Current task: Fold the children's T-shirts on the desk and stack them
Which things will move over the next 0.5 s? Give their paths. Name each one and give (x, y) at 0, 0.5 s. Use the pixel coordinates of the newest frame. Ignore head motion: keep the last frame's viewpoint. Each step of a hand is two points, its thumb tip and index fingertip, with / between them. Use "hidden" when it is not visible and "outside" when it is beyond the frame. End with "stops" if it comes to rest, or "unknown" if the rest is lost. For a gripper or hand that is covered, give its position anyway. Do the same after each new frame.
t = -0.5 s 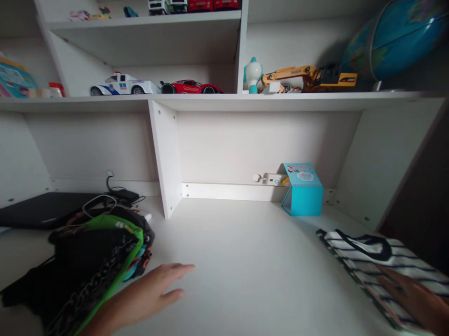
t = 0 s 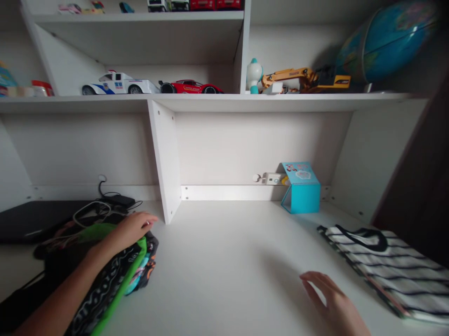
right hand: (304, 288)/(299, 284) (310, 288)/(306, 294)

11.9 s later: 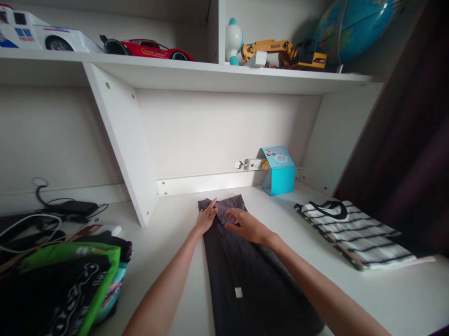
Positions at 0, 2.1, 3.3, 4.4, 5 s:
dark gray T-shirt with beige print: (246, 271) (238, 262) (259, 303) (244, 212) (250, 243)
left hand: (217, 209)/(217, 200) (247, 213)/(233, 201) (234, 328)/(244, 333) (215, 196)/(218, 193) (287, 300)/(278, 254)
right hand: (229, 227)/(228, 219) (263, 318)/(254, 281) (316, 296)/(291, 277) (268, 194)/(267, 191) (270, 230)/(258, 223)

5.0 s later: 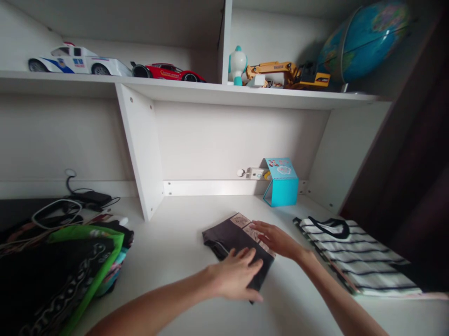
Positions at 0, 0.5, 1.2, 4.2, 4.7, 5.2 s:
dark gray T-shirt with beige print: (239, 247) (255, 260) (254, 256) (362, 260) stops
left hand: (264, 305)/(263, 262) (237, 247)/(236, 235) (227, 249)/(223, 242) unknown
right hand: (261, 238)/(250, 230) (265, 276)/(259, 262) (280, 255)/(279, 251) (294, 299)/(291, 288) (296, 298)/(289, 286) (292, 289)/(284, 277)

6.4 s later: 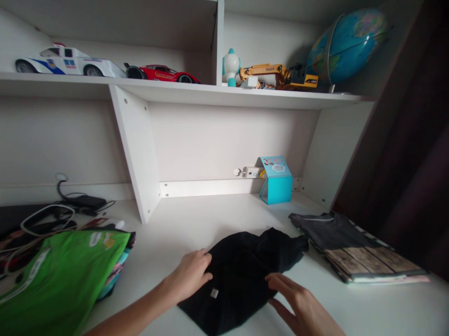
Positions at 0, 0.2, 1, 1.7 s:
black T-shirt with white lettering: (242, 275) (241, 277) (246, 257) (243, 262)
right hand: (272, 298)/(263, 292) (277, 298)/(269, 293) (294, 179)/(297, 180) (275, 254)/(270, 253)

